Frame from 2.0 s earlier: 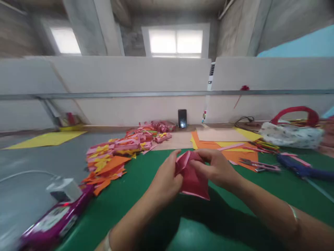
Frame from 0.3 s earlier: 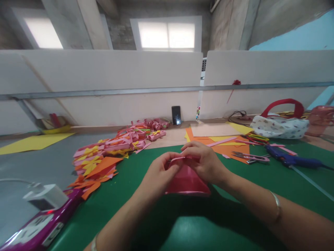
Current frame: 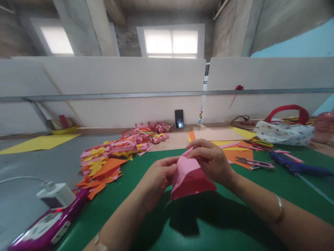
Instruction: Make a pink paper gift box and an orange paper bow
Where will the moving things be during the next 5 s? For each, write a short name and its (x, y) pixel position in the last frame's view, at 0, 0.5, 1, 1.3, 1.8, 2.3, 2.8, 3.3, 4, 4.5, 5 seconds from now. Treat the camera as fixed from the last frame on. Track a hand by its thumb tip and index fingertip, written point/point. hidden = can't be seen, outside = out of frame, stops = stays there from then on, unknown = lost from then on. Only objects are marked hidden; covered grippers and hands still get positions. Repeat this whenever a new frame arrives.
pink folded paper box: (192, 179) (193, 179) (192, 178) (193, 178) (190, 179) (194, 181) (194, 184) (185, 202) (198, 216) stops
blue hot glue gun: (292, 165) (292, 165) (292, 165) (292, 165) (292, 165) (292, 165) (292, 165) (292, 165) (291, 162) (290, 160) (276, 169)
left hand: (183, 165)/(186, 157) (182, 164)/(189, 166) (179, 163)/(187, 164) (182, 164)/(188, 163) (179, 162)/(182, 164) (180, 165)/(186, 167) (187, 167)/(188, 169) (188, 169)/(187, 171) (185, 198)/(201, 186) (192, 198)/(201, 180) (188, 192)/(191, 201)
right hand: (193, 154)/(187, 159) (186, 169)/(184, 166) (188, 165)/(186, 164) (198, 163)/(188, 156) (196, 163)/(184, 151) (187, 163)/(185, 148) (191, 159)/(185, 154) (194, 179)/(187, 174) (273, 161)/(264, 160) (309, 167)/(291, 160) unknown

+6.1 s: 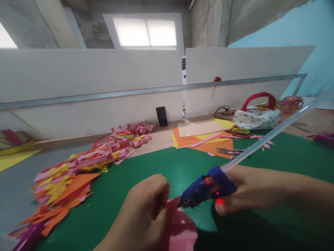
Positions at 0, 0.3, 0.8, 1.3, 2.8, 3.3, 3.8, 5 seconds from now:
pink folded paper box: (178, 227) (179, 227) (179, 229) (181, 229) hidden (187, 241) (186, 240) (191, 243)
blue hot glue gun: (208, 188) (205, 187) (214, 199) (205, 191) hidden hidden (228, 221) hidden
left hand: (169, 194)/(161, 213) (166, 196)/(161, 213) (165, 199)/(160, 212) (169, 196)/(163, 215) unknown
right hand: (215, 212)/(198, 189) (215, 217)/(199, 205) (230, 231)/(214, 213) (217, 226)/(199, 209) unknown

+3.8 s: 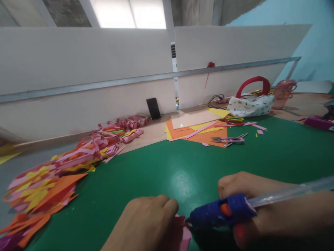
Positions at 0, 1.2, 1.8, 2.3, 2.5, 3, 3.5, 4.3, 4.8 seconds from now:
pink folded paper box: (178, 235) (184, 237) (174, 245) outside outside outside outside outside outside
blue hot glue gun: (222, 212) hidden hidden (222, 241) (207, 234) (200, 224) (200, 207) (199, 225) (201, 209)
left hand: (168, 221)/(170, 231) (176, 234)/(176, 249) outside/(189, 250) (153, 232)/(158, 250) (143, 227)/(150, 239) (147, 224)/(150, 236) (154, 219)/(151, 237) (151, 222)/(152, 237) (154, 222)/(151, 237)

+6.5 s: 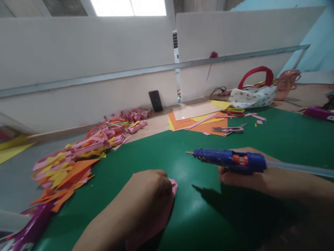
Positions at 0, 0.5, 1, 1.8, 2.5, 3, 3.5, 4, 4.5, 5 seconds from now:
pink folded paper box: (162, 213) (151, 195) (150, 195) (153, 192) (162, 195) (157, 207) (172, 211) (173, 207) (178, 206) (176, 210)
blue hot glue gun: (231, 160) (239, 161) (253, 160) (257, 159) (179, 120) (207, 147) (211, 146) (216, 146) (192, 166) (188, 176)
left hand: (168, 186)/(162, 205) (173, 199)/(168, 214) (176, 198)/(166, 216) (168, 206)/(168, 218) (152, 176)/(155, 152) (147, 175)/(151, 180) (153, 178)/(162, 181) (154, 176)/(161, 180) (159, 175)/(163, 181) (157, 176)/(162, 181)
right hand: (222, 182)/(225, 178) (227, 179)/(229, 178) (235, 180)/(236, 178) (242, 178)/(240, 175) (175, 145)/(180, 146) (200, 172)/(200, 166) unknown

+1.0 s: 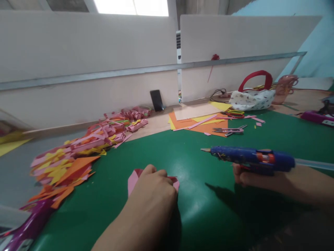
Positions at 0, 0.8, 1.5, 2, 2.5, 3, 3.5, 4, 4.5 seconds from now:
pink folded paper box: (153, 192) (155, 189) (164, 193) (159, 204) (175, 208) (177, 204) (181, 203) (179, 207) (177, 209)
blue hot glue gun: (254, 159) (258, 158) (184, 119) (211, 145) (215, 145) (219, 145) (194, 164) (192, 174) (188, 187)
left hand: (179, 196)/(169, 212) (171, 203)/(170, 215) (155, 173)/(157, 151) (150, 173)/(153, 178) (156, 176)/(164, 178) (157, 174)/(164, 178) (162, 172)/(166, 179) (160, 173)/(165, 178) (158, 175)/(163, 179)
right hand: (237, 178)/(238, 176) (244, 177)/(242, 174) (180, 143)/(184, 144) (204, 169)/(204, 164) unknown

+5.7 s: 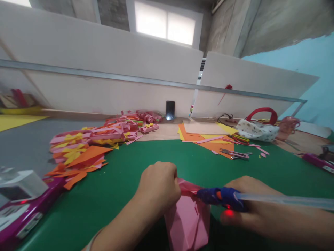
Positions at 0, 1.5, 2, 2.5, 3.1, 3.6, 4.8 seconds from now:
pink folded paper box: (187, 215) (193, 210) (192, 196) (189, 195) stops
blue hot glue gun: (222, 198) (237, 188) (227, 187) (215, 186) (217, 186) hidden (224, 182)
left hand: (170, 180)/(173, 186) (178, 173)/(178, 181) (174, 168)/(175, 177) (175, 165)/(175, 174) (176, 168)/(175, 176) (174, 170)/(177, 177) (178, 168)/(179, 175)
right hand: (219, 217)/(230, 216) (238, 209)/(232, 195) unknown

